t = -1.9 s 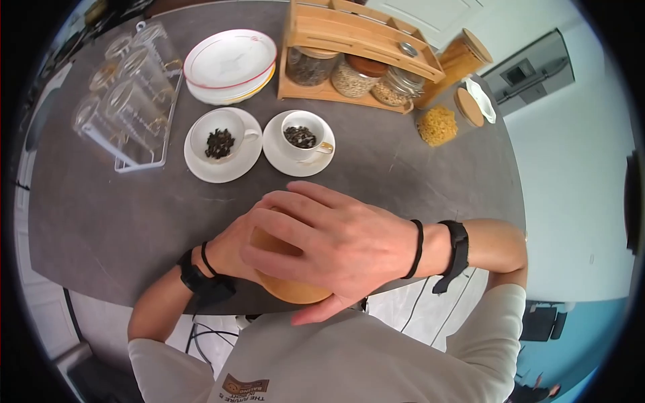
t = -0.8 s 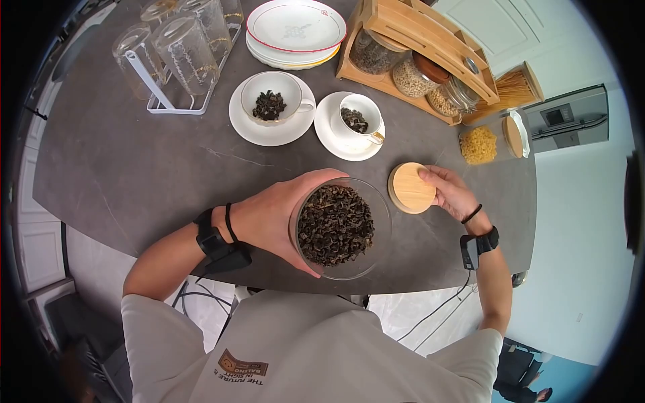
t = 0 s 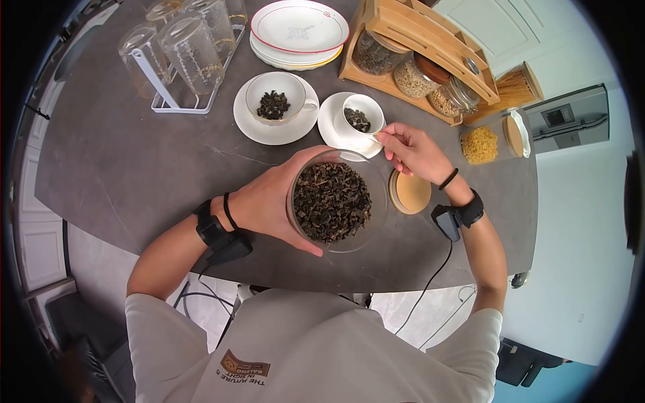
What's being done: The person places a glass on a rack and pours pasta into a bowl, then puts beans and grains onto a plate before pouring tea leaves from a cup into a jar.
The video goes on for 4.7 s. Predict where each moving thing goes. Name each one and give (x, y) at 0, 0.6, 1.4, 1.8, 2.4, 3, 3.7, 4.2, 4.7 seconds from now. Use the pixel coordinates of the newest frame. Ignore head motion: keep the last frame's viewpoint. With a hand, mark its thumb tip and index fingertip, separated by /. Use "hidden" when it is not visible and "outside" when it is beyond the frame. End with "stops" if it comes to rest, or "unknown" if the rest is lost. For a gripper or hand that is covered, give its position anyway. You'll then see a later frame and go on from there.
small white cup with gold handle: (360, 118) (398, 109) (364, 171) (401, 97) (363, 113) (361, 117) hidden hidden hidden
wide white teacup with gold rim: (275, 99) (275, 99) (275, 99) (275, 99) (275, 99) (275, 99) (275, 99) (269, 97) (286, 79)
right hand: (382, 139)/(379, 142) (433, 133)/(428, 158) (403, 199)/(411, 188) (434, 117)/(425, 138) (389, 127)/(385, 144) (382, 133)/(385, 145) (324, 114)/(322, 106) (296, 112)/(302, 117) (333, 82)/(331, 103)

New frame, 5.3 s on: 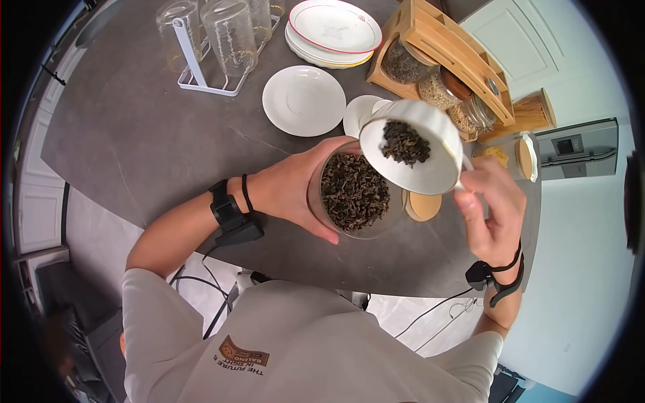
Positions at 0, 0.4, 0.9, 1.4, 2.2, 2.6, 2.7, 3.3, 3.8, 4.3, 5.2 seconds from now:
glass jar of tea leaves: (355, 190) (354, 192) (353, 191) (349, 191) (351, 191) (350, 190) (351, 190) (357, 190) (356, 190) (345, 194) (341, 196)
round wooden jar lid: (423, 199) (423, 199) (423, 199) (423, 199) (423, 199) (423, 199) (423, 199) (422, 195) (441, 185) (410, 180) (370, 193)
wide white teacup with gold rim: (411, 147) (397, 153) (338, 77) (300, 89) (305, 91) stops
right hand: (453, 191)/(459, 184) (436, 197)/(447, 184) (380, 93)/(371, 115) (331, 96)/(328, 115) (329, 110)/(328, 122) (337, 107)/(339, 110) (357, 101)/(356, 102) (414, 218)/(432, 168) (442, 196)/(442, 151) (415, 231)/(447, 151) (370, 254)/(387, 199)

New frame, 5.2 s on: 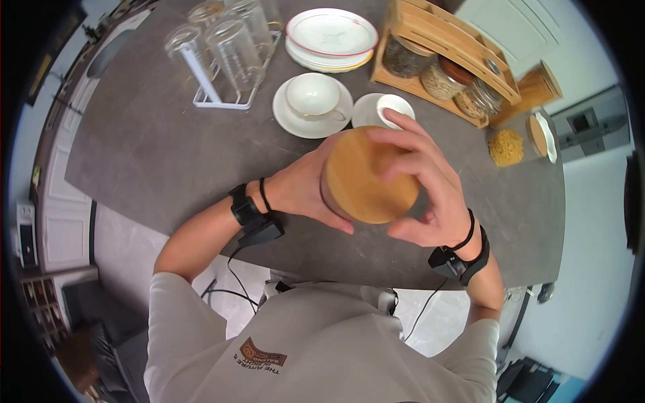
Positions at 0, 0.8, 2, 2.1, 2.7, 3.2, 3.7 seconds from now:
glass jar of tea leaves: (353, 186) hidden (401, 203) (422, 214) (523, 205) (528, 198) (540, 197)
round wooden jar lid: (372, 174) hidden (407, 193) (429, 200) (544, 197) (547, 192) (556, 196)
left hand: (346, 231)/(366, 142) (332, 233)/(352, 183) (283, 127)/(334, 121) (295, 131)/(354, 128) (302, 138)/(356, 160) (305, 135)/(351, 161) (330, 143)/(348, 154)
right hand: (378, 233)/(390, 178) (318, 181)/(332, 162) (371, 236)/(418, 156) (389, 240)/(439, 166) (519, 206)/(551, 195) (526, 198)/(555, 193) (515, 227)/(531, 211)

